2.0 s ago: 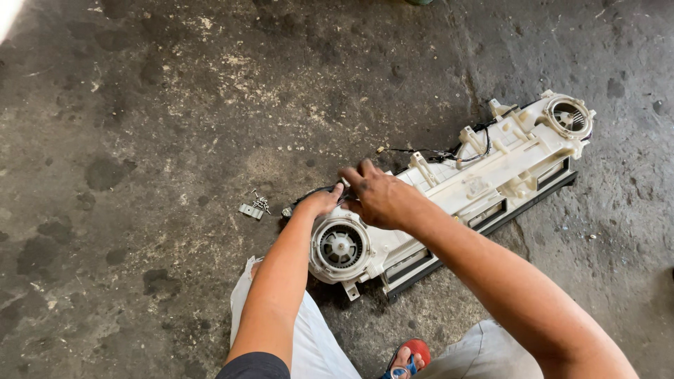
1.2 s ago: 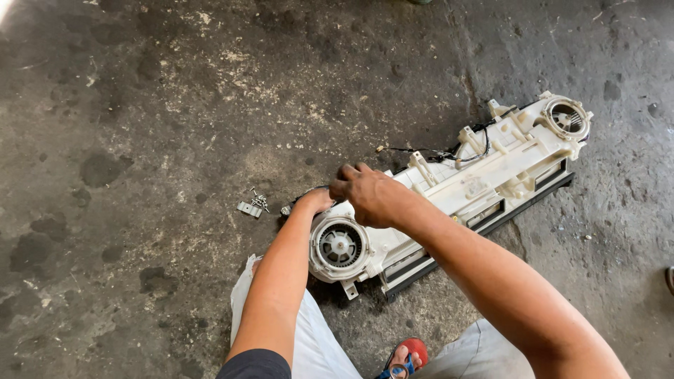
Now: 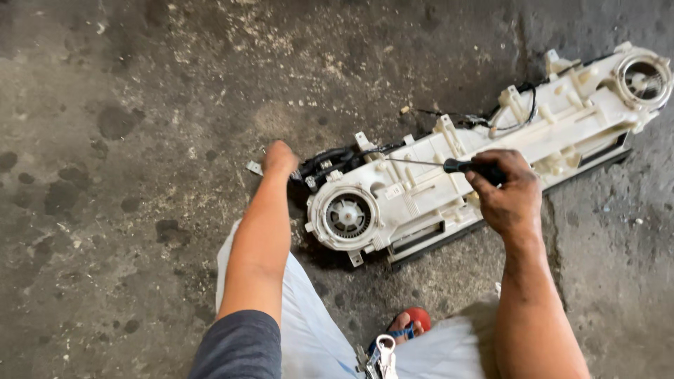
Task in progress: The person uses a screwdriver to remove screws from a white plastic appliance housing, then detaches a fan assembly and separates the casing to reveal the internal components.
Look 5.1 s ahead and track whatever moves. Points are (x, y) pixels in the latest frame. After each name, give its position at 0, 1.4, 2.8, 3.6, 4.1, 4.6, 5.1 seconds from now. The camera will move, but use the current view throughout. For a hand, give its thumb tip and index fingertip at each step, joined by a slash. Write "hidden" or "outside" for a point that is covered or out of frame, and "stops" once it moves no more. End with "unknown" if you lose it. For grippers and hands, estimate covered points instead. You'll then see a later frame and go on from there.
white plastic twin-fan housing: (490, 156) (496, 141) (487, 143) (484, 149) (476, 143) (472, 158) (479, 168)
black and blue handled screwdriver: (451, 165) (491, 154) (467, 244) stops
left hand: (292, 155)/(289, 152) (314, 159)/(286, 158) (334, 214)/(332, 212) (337, 210)/(334, 217) (332, 210)/(332, 216) (279, 172)/(293, 176) (303, 193)/(304, 205)
right hand: (467, 174)/(476, 160) (498, 159)/(511, 149) (432, 190)/(438, 175) (320, 213)/(327, 189) (321, 203)/(327, 179) (328, 228)/(329, 215) (425, 191)/(431, 185)

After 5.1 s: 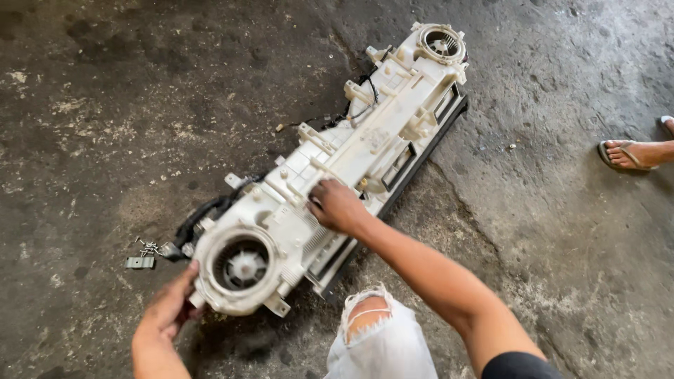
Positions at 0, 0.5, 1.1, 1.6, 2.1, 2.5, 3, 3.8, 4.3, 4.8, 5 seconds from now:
white plastic twin-fan housing: (353, 163) (381, 173) (382, 176) (382, 174) (363, 149) (381, 154) (361, 175) stops
black and blue handled screwdriver: (377, 235) (377, 235) (441, 269) (430, 271) (401, 220) (457, 186) (438, 229) (385, 224) stops
left hand: (197, 263)/(209, 274) (295, 341)/(303, 345) (282, 240)/(266, 237) (303, 224)/(289, 239) (278, 196)/(270, 206) (382, 260)/(371, 277) (372, 250)/(366, 254) (355, 209)/(349, 206) (354, 216)/(349, 211) (347, 216)/(340, 225) (347, 219)/(343, 223)
right hand: (305, 205)/(313, 197) (343, 237)/(348, 233) (442, 268)/(448, 268) (420, 273)/(415, 276) (389, 234)/(391, 233) (448, 197)/(451, 194) (421, 232)/(436, 229) (375, 237)/(396, 229) stops

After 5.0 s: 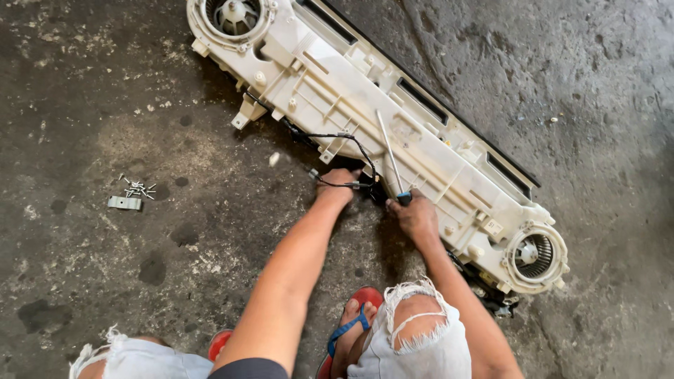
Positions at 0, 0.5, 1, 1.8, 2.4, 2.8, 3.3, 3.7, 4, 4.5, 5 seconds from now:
black and blue handled screwdriver: (401, 192) (408, 185) (339, 154) (316, 143) (312, 141) (306, 146) (270, 145) (295, 139) (299, 144) (307, 143) (328, 137)
left hand: (357, 177)/(351, 179) (307, 155)/(302, 147) (317, 154)/(329, 135) (319, 154)/(327, 133) (318, 157)/(329, 139) (320, 154)/(326, 137) (326, 151)/(325, 135) (320, 151)/(323, 134) stops
right hand: (387, 200)/(409, 198) (421, 209)/(427, 181) (371, 158)/(359, 145) (352, 144)/(342, 137) (347, 141)/(343, 132) (342, 156)/(328, 144) (306, 127)/(300, 101) (330, 127)/(320, 112) (338, 137)/(332, 104) (342, 134)/(346, 117) (350, 143)/(369, 96)

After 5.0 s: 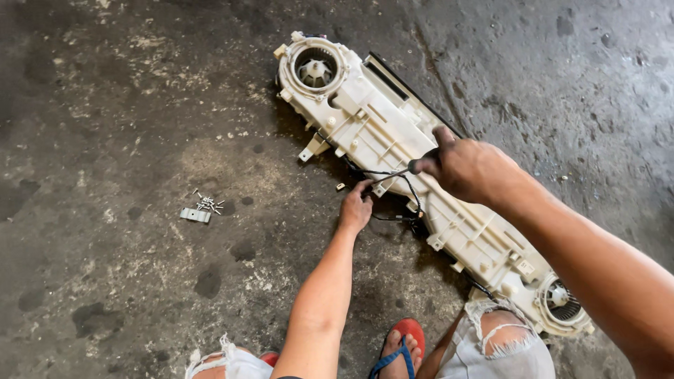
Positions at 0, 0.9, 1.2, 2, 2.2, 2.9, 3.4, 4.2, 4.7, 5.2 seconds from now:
black and blue handled screwdriver: (413, 167) (416, 172) (416, 171) (381, 311) (365, 319) stops
left hand: (372, 192)/(373, 173) (374, 185)/(375, 177) (376, 182)/(374, 180) (369, 186)/(363, 190) (360, 187)/(351, 197) (327, 185)/(321, 188) (312, 202)/(314, 195) (349, 172)/(300, 138) (350, 163)/(301, 144) (341, 167)/(303, 143)
right hand: (421, 177)/(434, 142) (426, 168)/(423, 153) (437, 173)/(422, 166) (405, 334)/(397, 312) (429, 299)/(446, 279) (466, 315)/(468, 306) (388, 193)/(399, 168) (375, 169)/(396, 125) stops

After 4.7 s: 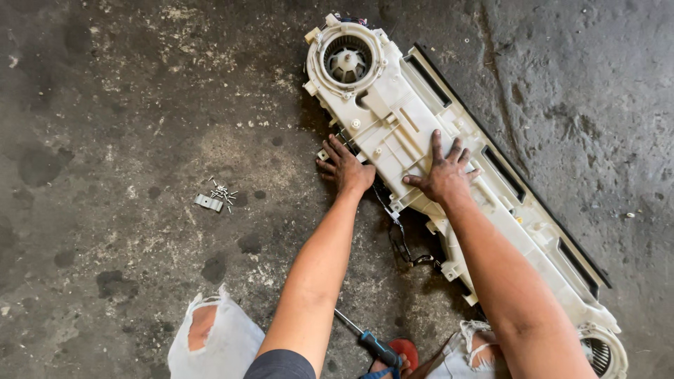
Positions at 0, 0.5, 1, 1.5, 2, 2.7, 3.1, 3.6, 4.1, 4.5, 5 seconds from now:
left hand: (377, 163)/(327, 135) (367, 165)/(329, 135) (365, 168)/(334, 140) (358, 138)/(335, 135) (354, 148)/(347, 144) (353, 153)/(337, 147) (349, 146)/(333, 129) (355, 106)/(353, 109) (350, 123)/(334, 128) (343, 153)/(337, 148) (347, 187)/(342, 167)
right hand: (400, 182)/(437, 130) (402, 181)/(437, 129) (404, 180)/(439, 126) (404, 180)/(439, 127) (401, 181)/(436, 126) (399, 181)/(434, 126) (400, 181)/(434, 128) (401, 182)/(436, 129) (402, 179)/(437, 123) (417, 184)/(424, 130) (349, 191)/(365, 185)

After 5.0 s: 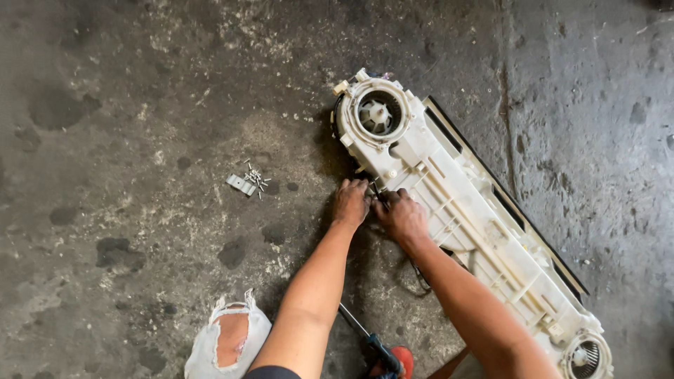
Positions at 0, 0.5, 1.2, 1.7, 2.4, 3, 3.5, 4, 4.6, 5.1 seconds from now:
white plastic twin-fan housing: (476, 226) (474, 229) (472, 226) (475, 222) (479, 230) (497, 260) (512, 265) (551, 246) (547, 213) (561, 206)
left hand: (370, 197)/(369, 178) (362, 198)/(366, 187) (357, 186)/(363, 173) (361, 152)/(355, 163) (357, 160)/(353, 164) (366, 191)/(371, 194) (394, 187)/(393, 192) (426, 187)/(422, 149) (432, 148)/(432, 132) (452, 119)/(441, 109)
right hand: (377, 201)/(388, 198) (372, 194)/(383, 195) (366, 188)/(373, 179) (372, 188)/(379, 182) (373, 218)/(368, 192) (389, 234)/(384, 208) (415, 237)/(402, 203) (443, 195)/(433, 158) (459, 167)/(449, 135) (467, 147)/(503, 106)

